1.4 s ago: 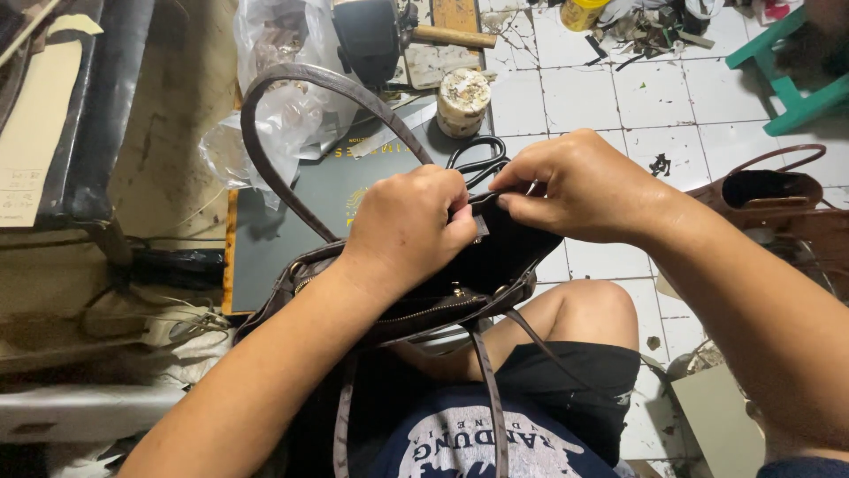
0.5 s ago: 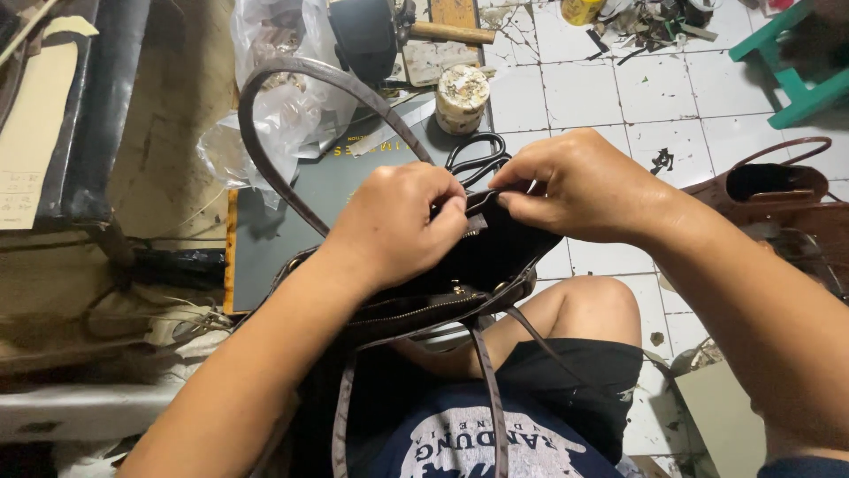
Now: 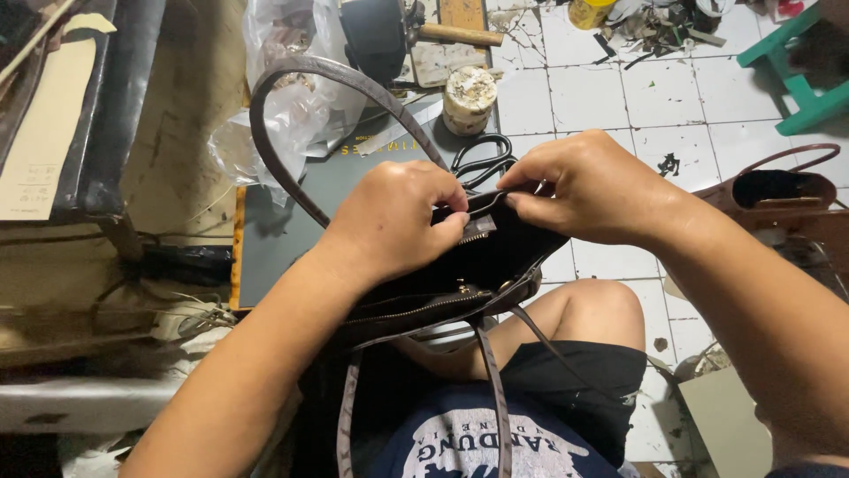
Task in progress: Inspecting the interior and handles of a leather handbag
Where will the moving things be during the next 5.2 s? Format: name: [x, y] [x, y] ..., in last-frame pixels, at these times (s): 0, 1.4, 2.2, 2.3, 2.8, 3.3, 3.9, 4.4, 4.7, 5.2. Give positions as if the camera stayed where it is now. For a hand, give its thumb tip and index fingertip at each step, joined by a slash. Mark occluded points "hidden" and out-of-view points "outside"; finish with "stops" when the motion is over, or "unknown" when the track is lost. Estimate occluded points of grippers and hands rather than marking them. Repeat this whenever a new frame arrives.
left hand: [464, 214]/[457, 213] [470, 204]/[452, 205] [432, 237]/[433, 196] [445, 227]/[448, 197] [468, 213]/[457, 215] [468, 210]/[454, 213] [470, 211]/[455, 218] [475, 209]/[476, 205] [478, 184]/[485, 177] [484, 190]/[486, 170]
right hand: [516, 198]/[502, 189] [514, 200]/[500, 190] [512, 200]/[498, 190] [510, 203]/[494, 190] [505, 199]/[493, 193] [505, 204]/[490, 186] [511, 196]/[500, 197] [510, 194]/[496, 193] [520, 207]/[508, 193] [511, 199]/[504, 206]

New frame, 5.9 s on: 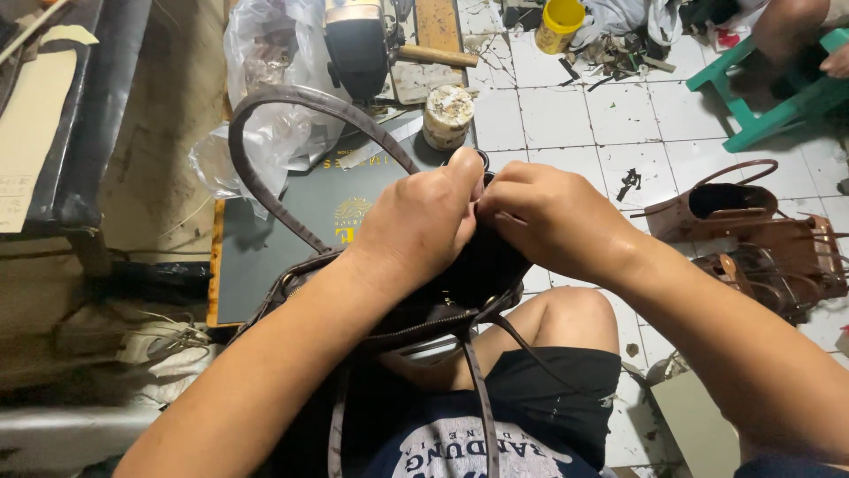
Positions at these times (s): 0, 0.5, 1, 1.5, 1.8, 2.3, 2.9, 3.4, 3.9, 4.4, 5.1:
left hand: [465, 207]/[468, 190] [466, 213]/[469, 200] [464, 212]/[467, 200] [464, 209]/[467, 199] [457, 221]/[463, 187] [440, 229]/[443, 208] [438, 230]/[438, 215] [439, 227]/[432, 218] [435, 226]/[428, 221] [437, 227]/[429, 220] [420, 242]/[419, 203]
right hand: [502, 215]/[485, 210] [501, 208]/[487, 204] [497, 205]/[482, 203] [491, 210]/[479, 204] [488, 209]/[477, 202] [486, 211]/[476, 203] [480, 212]/[476, 207] [473, 213]/[469, 215] [473, 209]/[474, 216] [467, 209]/[471, 216] [463, 209]/[463, 215]

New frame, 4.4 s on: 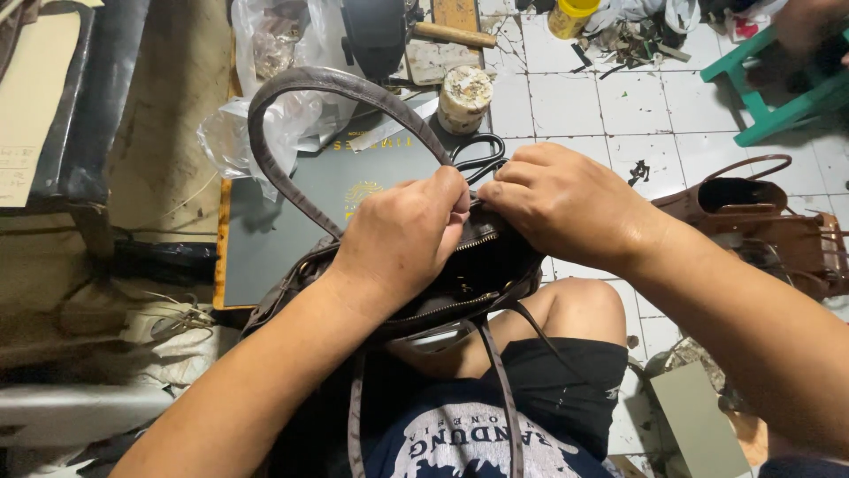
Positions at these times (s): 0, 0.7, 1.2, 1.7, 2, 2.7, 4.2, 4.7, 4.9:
left hand: [458, 214]/[451, 207] [440, 229]/[441, 189] [443, 225]/[442, 185] [434, 225]/[434, 196] [434, 228]/[435, 198] [435, 227]/[433, 198] [438, 230]/[439, 183] [438, 230]/[438, 183] [440, 228]/[435, 195]
right hand: [492, 196]/[495, 203] [488, 196]/[487, 202] [482, 193]/[482, 194] [488, 193]/[487, 192] [486, 189]/[484, 188] [491, 192]/[487, 190] [687, 51]/[682, 68] [574, 73]/[577, 42] [505, 198]/[484, 166]

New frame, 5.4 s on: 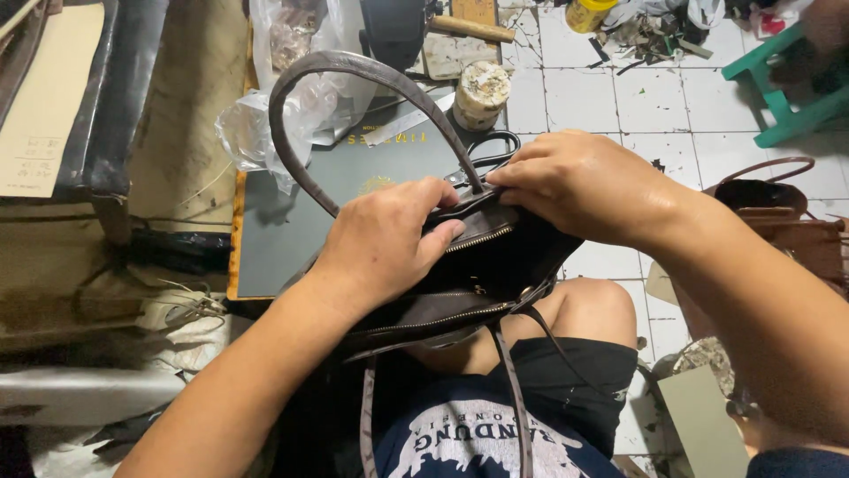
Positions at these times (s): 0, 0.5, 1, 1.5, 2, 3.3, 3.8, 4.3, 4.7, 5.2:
left hand: [455, 229]/[446, 207] [451, 229]/[448, 200] [434, 224]/[431, 201] [437, 211]/[431, 203] [457, 214]/[448, 193] [477, 195]/[463, 191] [489, 192]/[475, 186] [496, 185]/[481, 185] [483, 191]/[477, 183] [480, 191]/[475, 182]
right hand: [504, 198]/[489, 181] [500, 192]/[487, 183] [503, 186]/[485, 179] [505, 176]/[511, 185] [501, 177]/[512, 186] [506, 181]/[524, 194] [521, 178]/[515, 172] [520, 177]/[522, 176] [517, 174]/[516, 174] [507, 174]/[513, 183]

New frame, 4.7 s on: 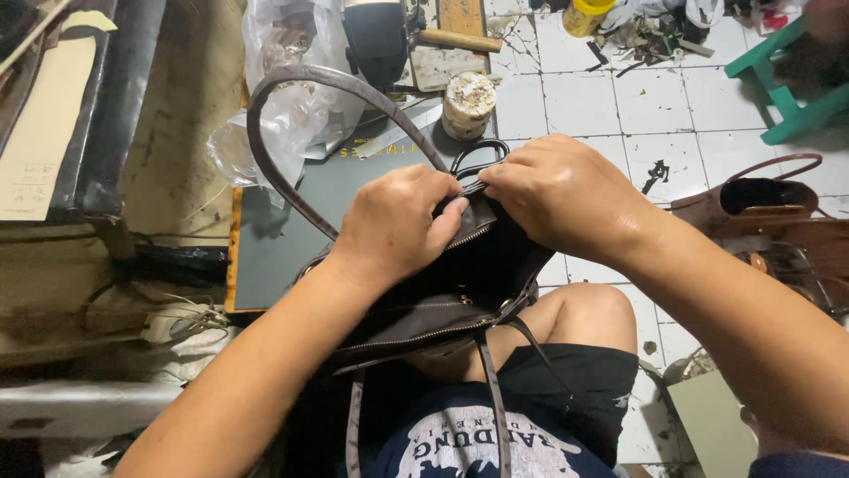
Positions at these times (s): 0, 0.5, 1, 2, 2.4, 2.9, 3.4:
left hand: [460, 200]/[455, 192] [458, 200]/[453, 192] [462, 199]/[459, 188] [481, 187]/[480, 190] [433, 229]/[438, 177] [330, 296]/[316, 250] [260, 318]/[248, 274]
right hand: [492, 183]/[491, 183] [481, 184]/[489, 191] [495, 190]/[490, 183] [528, 227]/[526, 198] [513, 206]/[501, 171] [569, 184]/[566, 163] [563, 311]/[580, 290]

